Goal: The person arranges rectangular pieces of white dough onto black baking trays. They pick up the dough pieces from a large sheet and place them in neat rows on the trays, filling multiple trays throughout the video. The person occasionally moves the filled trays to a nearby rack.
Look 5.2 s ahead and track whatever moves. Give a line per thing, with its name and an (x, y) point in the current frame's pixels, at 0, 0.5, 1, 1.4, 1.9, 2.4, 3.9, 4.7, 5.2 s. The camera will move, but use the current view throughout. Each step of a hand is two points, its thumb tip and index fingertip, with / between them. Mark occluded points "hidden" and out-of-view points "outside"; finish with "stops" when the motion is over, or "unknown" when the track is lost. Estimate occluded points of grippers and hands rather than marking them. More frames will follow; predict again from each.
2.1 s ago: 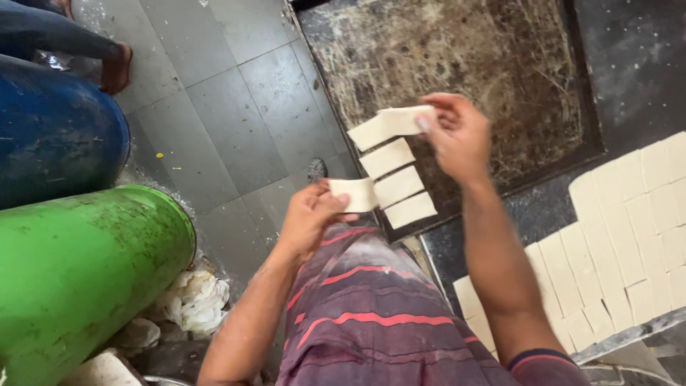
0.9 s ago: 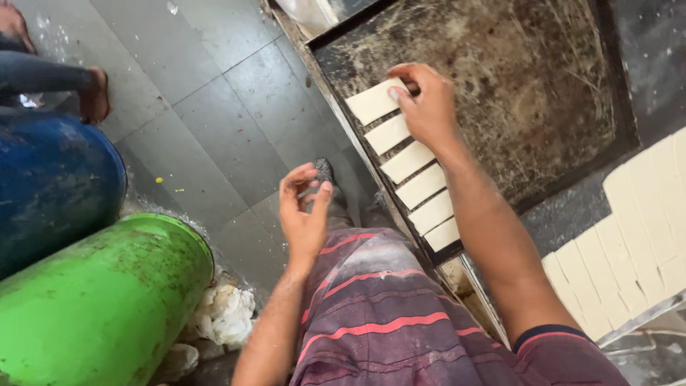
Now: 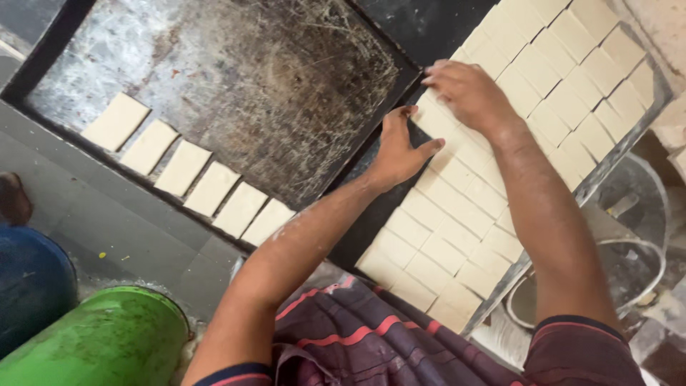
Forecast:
rectangular white dough piece: hidden (437, 78) (157, 16) (45, 31) (42, 117) stops
rectangular white dough piece: hidden (408, 116) (184, 172) (55, 190) (63, 172) (219, 221) hidden (230, 216) (230, 216)
rectangular white dough piece: hidden hidden hidden hidden hidden hidden (477, 51) (482, 41) (281, 172)
rectangular white dough piece: hidden hidden hidden hidden hidden hidden (417, 183) (405, 160) (267, 276)
left hand: (436, 142)/(407, 109) (400, 123)/(401, 110) (184, 197)/(179, 186) (46, 205)/(34, 193) (52, 185)/(49, 163) (141, 270)/(143, 238) (383, 124)/(378, 110) (396, 170)/(391, 160) (269, 278)/(265, 254)
right hand: (438, 97)/(429, 85) (435, 82)/(435, 68) (123, 14)/outside outside (58, 69)/(59, 57) (225, 201)/(232, 185) (480, 60)/(486, 52) (481, 45)/(500, 24) (297, 160)/(294, 132)

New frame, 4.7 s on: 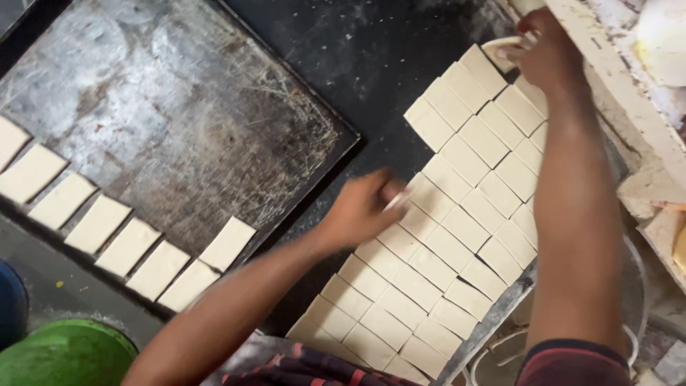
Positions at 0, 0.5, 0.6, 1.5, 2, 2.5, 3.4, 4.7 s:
rectangular white dough piece: (502, 51) (253, 225) (234, 231) (201, 218) stops
rectangular white dough piece: (403, 199) (243, 332) (227, 334) (221, 237) (235, 166) stops
rectangular white dough piece: (483, 71) (483, 71) (483, 71) (483, 71) (483, 71) (447, 77) (148, 230) (157, 245)
rectangular white dough piece: (429, 123) (429, 123) (429, 123) (429, 123) (417, 138) (407, 151) (92, 320) (129, 219)
left hand: (393, 210)/(387, 197) (251, 327)/(247, 299) (235, 326)/(234, 300) (227, 248)/(232, 221) (298, 202)/(306, 192) (396, 139)/(390, 127) (94, 322)/(88, 301) (179, 228)/(178, 212)
right hand: (501, 55)/(526, 30) (275, 206)/(270, 176) (258, 210)/(251, 185) (266, 201)/(265, 181) (373, 144)/(375, 133) (440, 87)/(460, 69) (185, 200)/(177, 178) (246, 189)/(249, 169)

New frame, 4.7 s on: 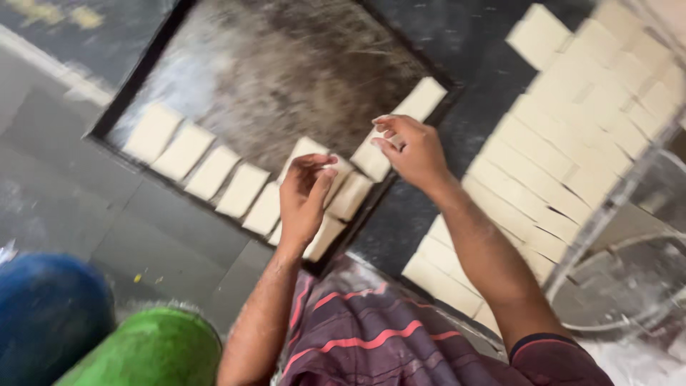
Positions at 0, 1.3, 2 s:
rectangular white dough piece: (547, 29) (373, 122) (342, 138)
rectangular white dough piece: (530, 43) (393, 231) (323, 215)
left hand: (332, 171)/(328, 159) (371, 234)/(366, 229) (341, 206)/(337, 191)
right hand: (377, 141)/(382, 122) (382, 121)/(382, 98) (358, 130)/(365, 108)

